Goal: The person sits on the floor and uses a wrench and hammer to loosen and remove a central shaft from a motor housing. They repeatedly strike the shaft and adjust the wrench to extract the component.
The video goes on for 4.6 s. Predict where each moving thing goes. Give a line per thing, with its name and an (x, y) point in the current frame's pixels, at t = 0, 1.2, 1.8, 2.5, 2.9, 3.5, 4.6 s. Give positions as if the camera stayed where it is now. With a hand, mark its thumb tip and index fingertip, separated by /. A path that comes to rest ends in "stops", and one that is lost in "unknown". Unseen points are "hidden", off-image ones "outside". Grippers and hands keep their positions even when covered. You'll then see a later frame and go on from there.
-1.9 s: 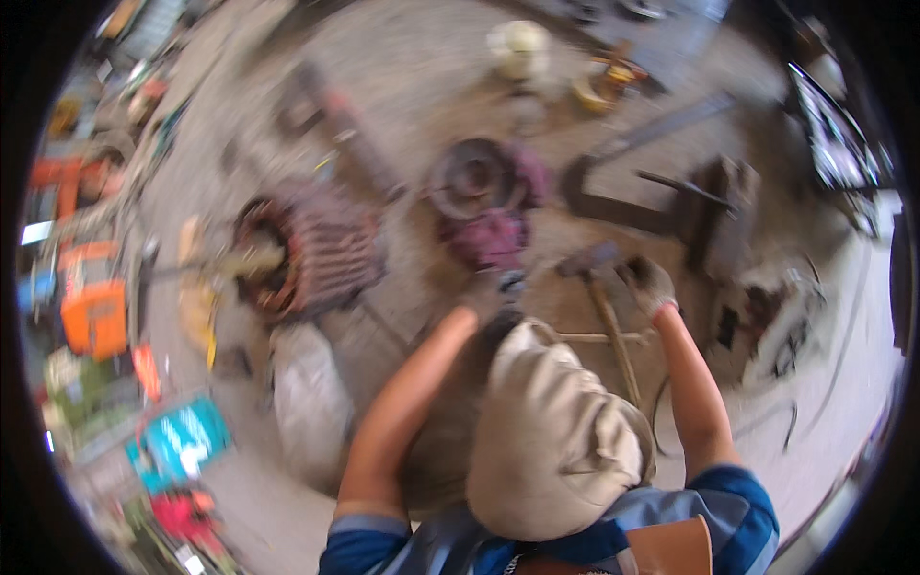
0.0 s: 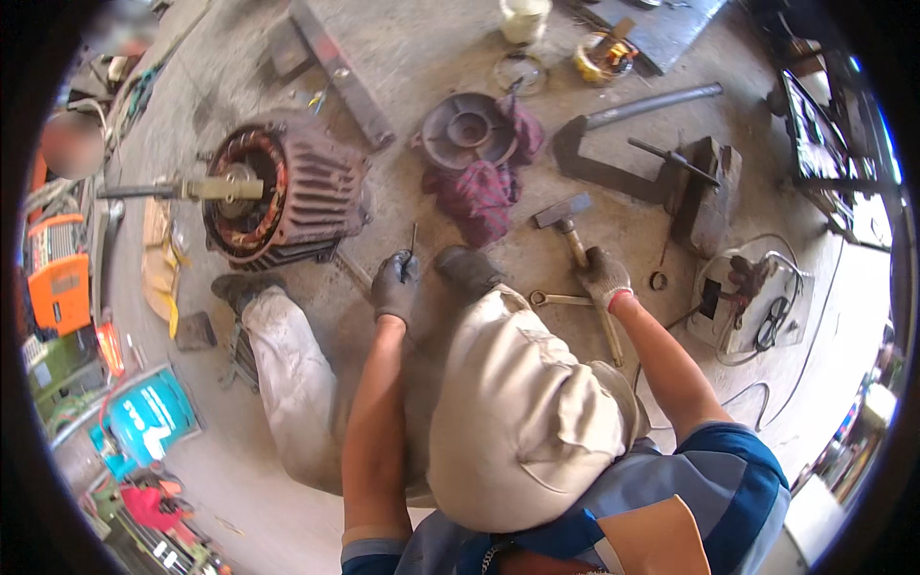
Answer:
wooden-handled hammer: (579, 256) (628, 204) (642, 126) (689, 120) (697, 108) (693, 61) (693, 60)
thin metal rod (long bolt): (413, 241) outside (527, 15) (630, 89) (643, 71) (637, 67) (635, 66)
left hand: (411, 259)/(405, 254) (303, 35)/outside (517, 25)/(506, 25) (625, 83)/(615, 86) (636, 75)/(630, 83) (634, 71)/(624, 81) (634, 69)/(621, 78)
right hand: (578, 266)/(589, 261) (627, 216)/(628, 219) (627, 106)/(629, 126) (683, 127)/(682, 134) (690, 117)/(699, 114) (688, 88)/(705, 64) (689, 88)/(703, 64)

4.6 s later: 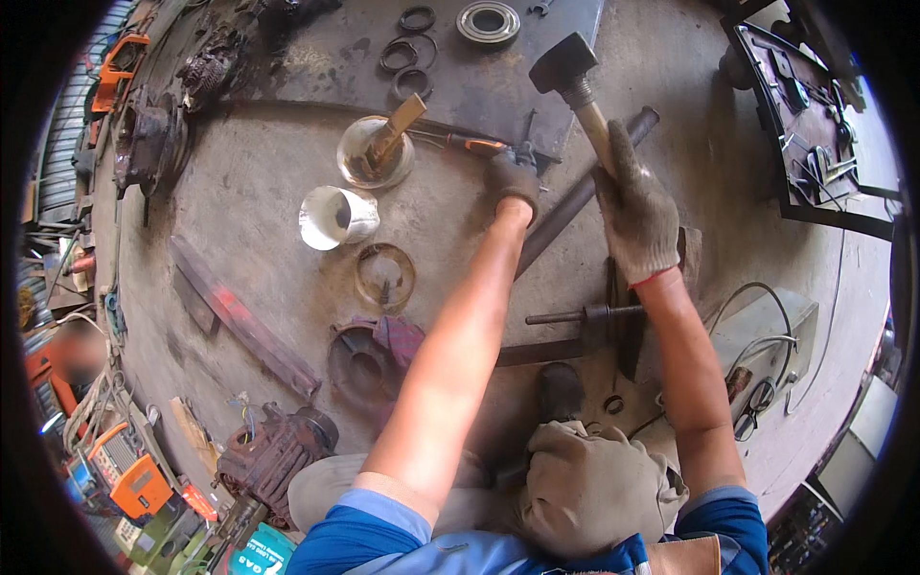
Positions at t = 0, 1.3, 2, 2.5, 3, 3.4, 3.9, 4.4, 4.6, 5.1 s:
wooden-handled hammer: (595, 132) (580, 155) (588, 156) (543, 190) (515, 195) (512, 210) stops
thin metal rod (long bolt): (528, 132) (524, 136) (528, 139) (503, 141) hidden hidden hidden hidden hidden hidden
left hand: (527, 143)/(518, 156) (523, 145)/(520, 160) (523, 148)/(525, 164) (493, 162)/(511, 163) (484, 224)/(486, 225) (497, 311)/(502, 305) (483, 295)/(483, 292) (436, 283)/(430, 266) (381, 279)/(373, 273) (343, 339)/(342, 330)
right hand: (599, 184)/(612, 133) (592, 188)/(591, 139) (590, 186)/(600, 142) (535, 155)/(526, 155) (516, 203)/(500, 204) (497, 284)/(499, 296) (507, 279)/(501, 300) (513, 389)/(521, 379) (513, 380)/(521, 372) (517, 372)/(521, 363)

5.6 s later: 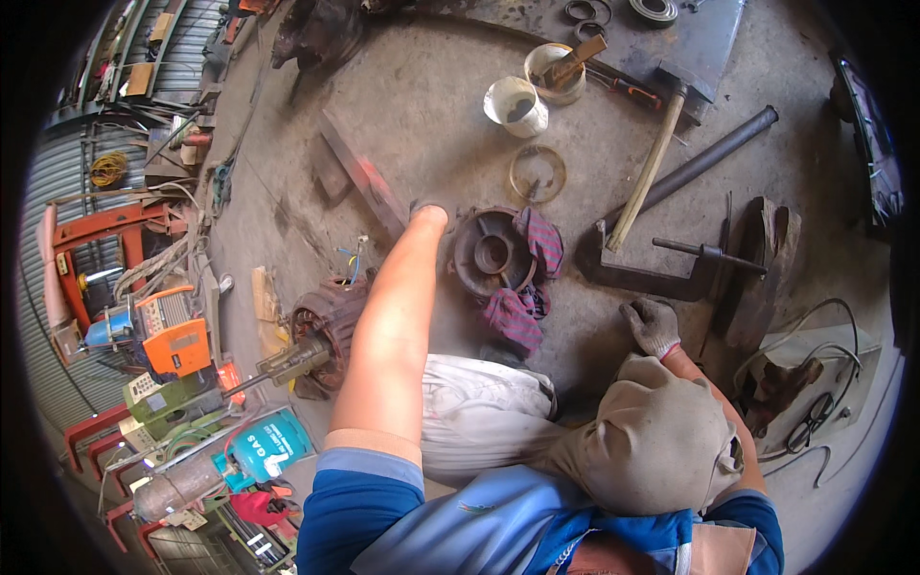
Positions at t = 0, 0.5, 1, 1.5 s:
round motor end cover: (493, 253) (493, 253) (512, 253) (512, 253)
left hand: (450, 214)/(447, 205) (476, 228)/(463, 219) (497, 189)/(484, 192) (473, 173)/(460, 165)

